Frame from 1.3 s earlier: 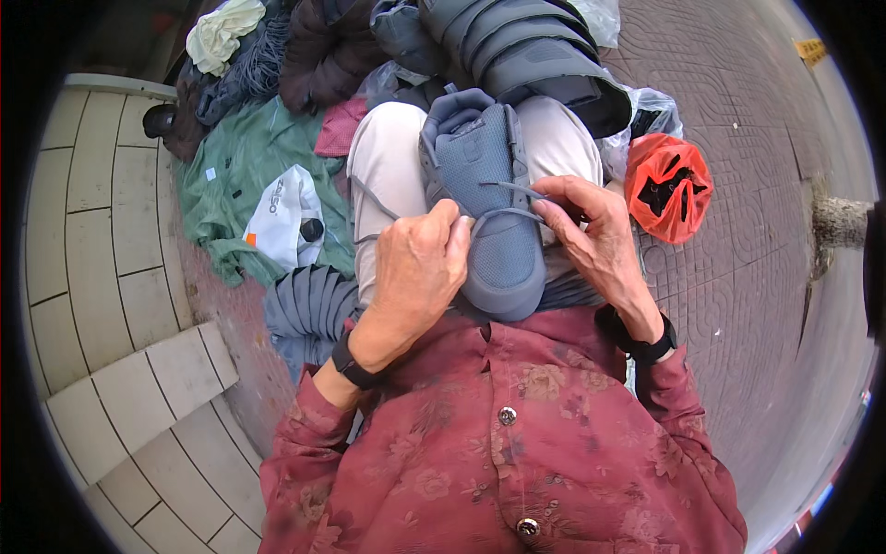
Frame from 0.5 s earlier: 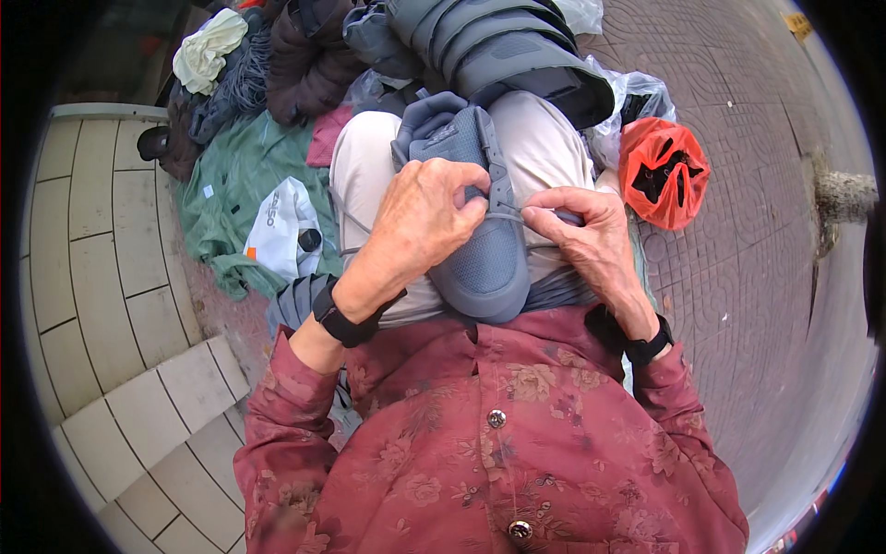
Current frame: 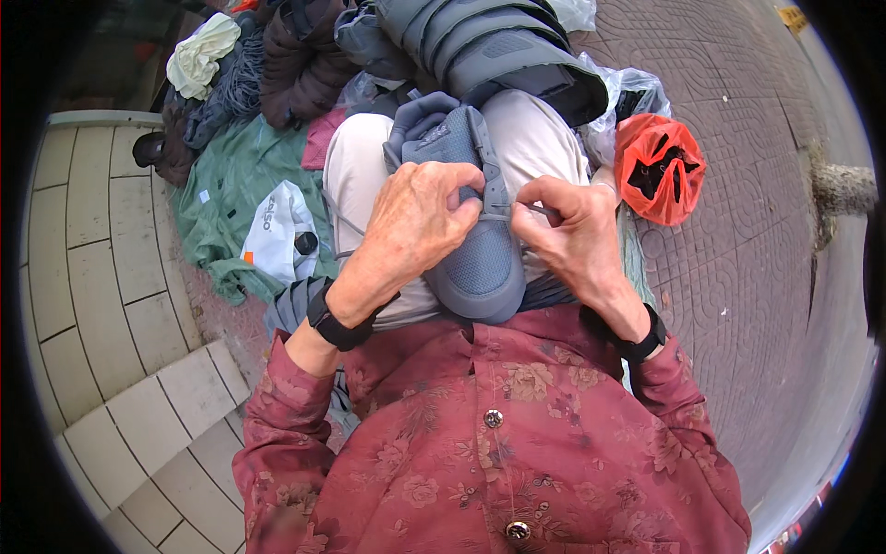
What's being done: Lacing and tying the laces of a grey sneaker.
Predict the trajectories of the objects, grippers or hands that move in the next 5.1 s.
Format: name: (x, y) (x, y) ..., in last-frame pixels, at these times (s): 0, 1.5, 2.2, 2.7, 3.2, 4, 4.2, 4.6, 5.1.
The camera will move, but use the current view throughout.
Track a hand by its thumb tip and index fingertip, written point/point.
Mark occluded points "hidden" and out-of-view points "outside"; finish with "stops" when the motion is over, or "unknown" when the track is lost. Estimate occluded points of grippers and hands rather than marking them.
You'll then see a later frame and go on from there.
grey sneaker: (468, 215) (447, 204) (448, 206) (448, 207) (439, 207) (451, 215) stops
grey shoelace: (496, 216) (421, 197) (431, 202) (443, 216) (401, 216) (408, 214) (411, 217) (411, 213) (399, 210)
left hand: (470, 201)/(471, 185) (230, 198)/(229, 192) (196, 245)/(195, 242) (151, 291)/(148, 292) (249, 206)/(251, 192) (423, 239)/(419, 241) (427, 248)/(422, 248) (432, 242)/(425, 243) (426, 251)/(426, 240)
right hand: (518, 212)/(524, 212) (504, 204)/(487, 186) (500, 227)/(508, 213) (498, 219)/(497, 207) (461, 225)/(449, 211) (454, 226)/(445, 220) (457, 224)/(450, 219) (453, 221)/(449, 220) (478, 198)/(468, 183)

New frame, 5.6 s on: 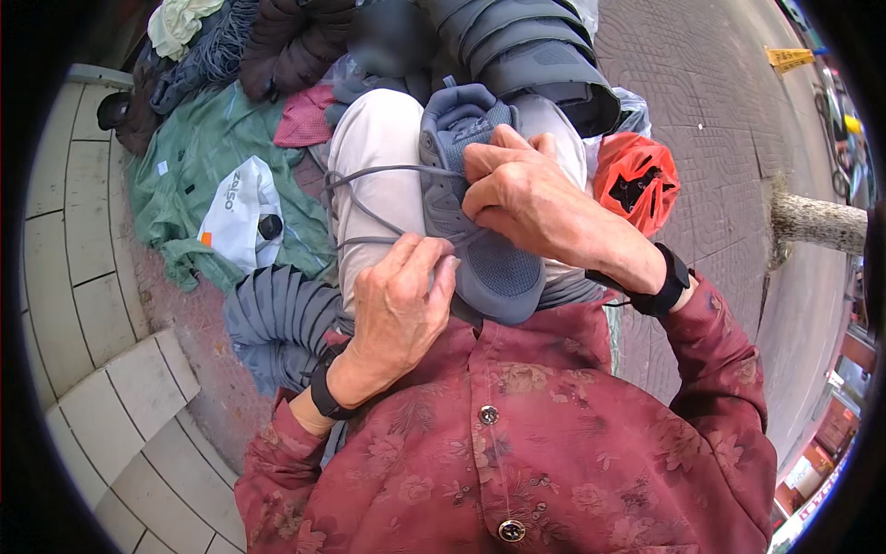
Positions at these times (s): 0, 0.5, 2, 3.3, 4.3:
grey shoelace: (436, 173) (451, 181) (490, 201) (484, 203) (478, 215)
left hand: (446, 267)/(445, 249) (461, 250)/(461, 228) (476, 236)/(475, 228) (452, 251)/(464, 228) (443, 240)/(441, 255)
right hand: (483, 216)/(483, 215) (512, 198)/(506, 187) (539, 229)/(540, 215) (517, 195)/(516, 183) (515, 203)/(510, 189)

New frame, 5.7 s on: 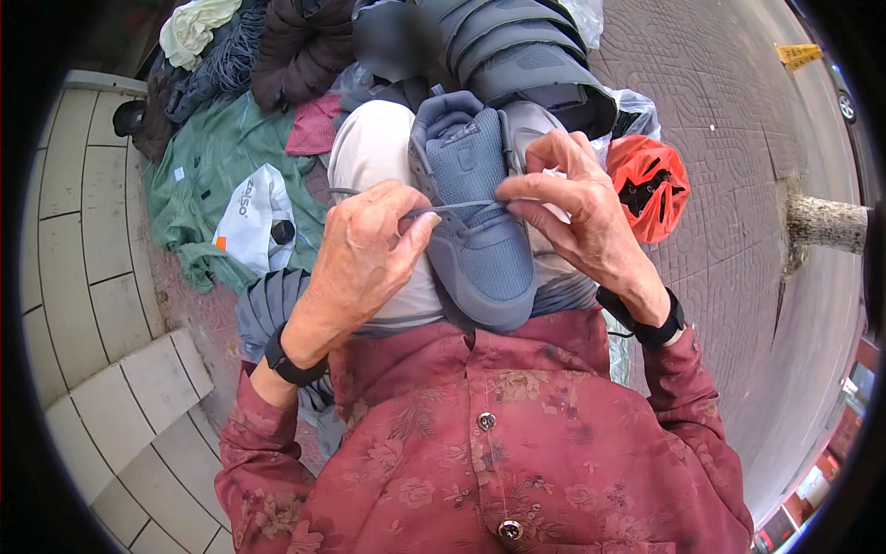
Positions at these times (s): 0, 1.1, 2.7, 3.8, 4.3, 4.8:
grey sneaker: (473, 211) (484, 216) (470, 168) outside (471, 222) (470, 216)
grey shoelace: (468, 208) (514, 186) (516, 145) outside (479, 206) (475, 212)
left hand: (425, 222)/(417, 213) (488, 218)/(476, 205) unknown
right hand: (519, 211)/(516, 197) (637, 166)/(631, 158) unknown

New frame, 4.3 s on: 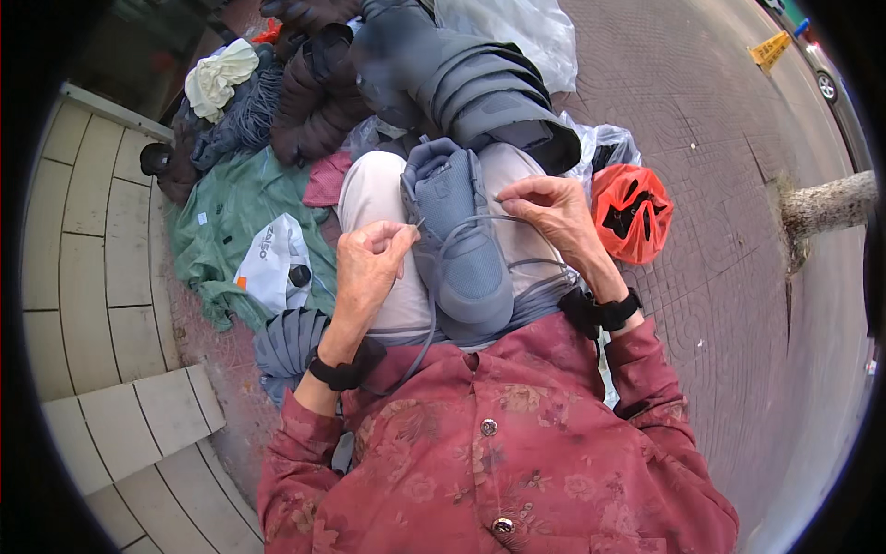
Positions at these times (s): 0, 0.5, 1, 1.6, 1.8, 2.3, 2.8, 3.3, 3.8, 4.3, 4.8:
grey shoelace: (464, 224) (461, 230) (454, 235) (440, 249) (443, 251) (488, 219) (467, 219) (458, 227) (460, 227) (466, 219) (464, 220)
left hand: (413, 229)/(416, 237) (414, 242)/(415, 247) (423, 248)/(422, 256) (422, 245)/(420, 250) (416, 229)/(414, 225) (473, 213)/(477, 207) (375, 208)/(375, 201) (207, 280)/(208, 282) (204, 251)/(198, 237) (456, 241)/(447, 236) (444, 239)/(438, 236)
right hand: (506, 205)/(502, 198) (495, 217)/(488, 213) (486, 193)/(479, 183) (445, 234)/(442, 231) (462, 201)/(450, 197) (502, 216)/(505, 211) (542, 172)/(544, 169) (517, 153)/(517, 152) (522, 137)/(515, 137) (527, 131)/(513, 132) (597, 123)/(591, 125)

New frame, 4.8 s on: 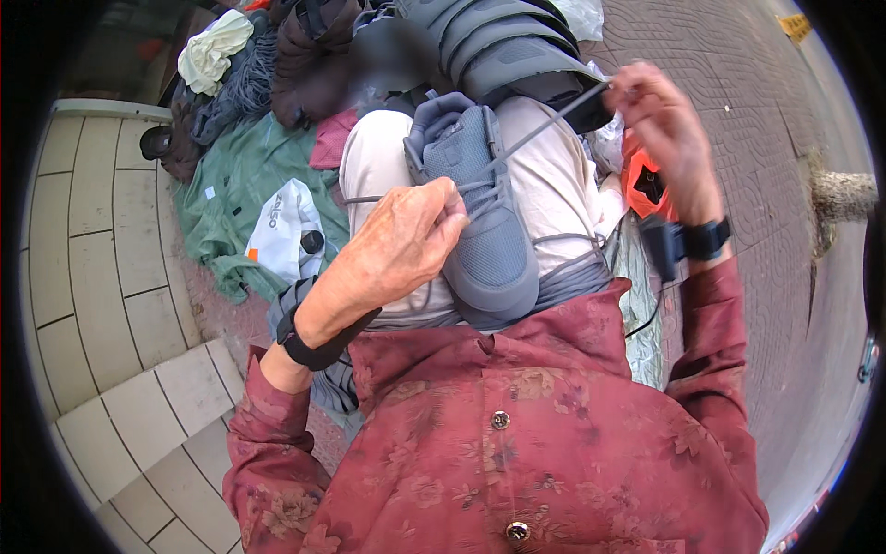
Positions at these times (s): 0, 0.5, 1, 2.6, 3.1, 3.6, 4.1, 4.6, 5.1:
grey shoelace: (482, 194) (476, 200) stops
left hand: (458, 218)/(452, 214) (418, 202)/(419, 176) (428, 210)/(417, 199) (423, 220)/(418, 209) (413, 230)/(408, 235) (392, 238)/(392, 254) (389, 250)/(382, 268) (214, 251)/(221, 229) (154, 257)/(157, 231)
right hand: (637, 83)/(630, 85) (705, 71)/(702, 58) (503, 198)/(502, 187) (501, 200)/(499, 191) (505, 197)/(510, 190) (493, 178)/(491, 170) (506, 176)/(515, 168) (603, 165)/(600, 158) (751, 141)/(747, 128)

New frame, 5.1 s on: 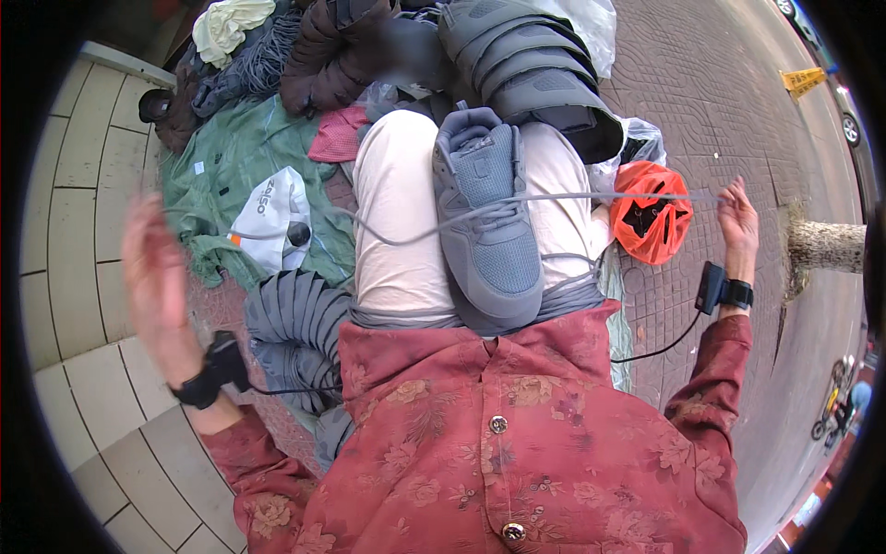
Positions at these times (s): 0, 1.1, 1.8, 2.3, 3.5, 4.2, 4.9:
grey shoelace: (489, 212) (487, 211) (480, 215) (466, 220) stops
left hand: (144, 223)/(150, 195) (419, 215)/(415, 221) (421, 214)/(418, 223) (423, 216)/(420, 229) (441, 216)/(437, 209) (434, 212)/(429, 215) (435, 214)/(430, 213)
right hand: (734, 185)/(732, 173) (561, 205)/(555, 191) (520, 184)/(522, 175) (471, 195)/(464, 179) (454, 209)/(460, 192) (469, 199)/(463, 195) (463, 203)/(453, 198)

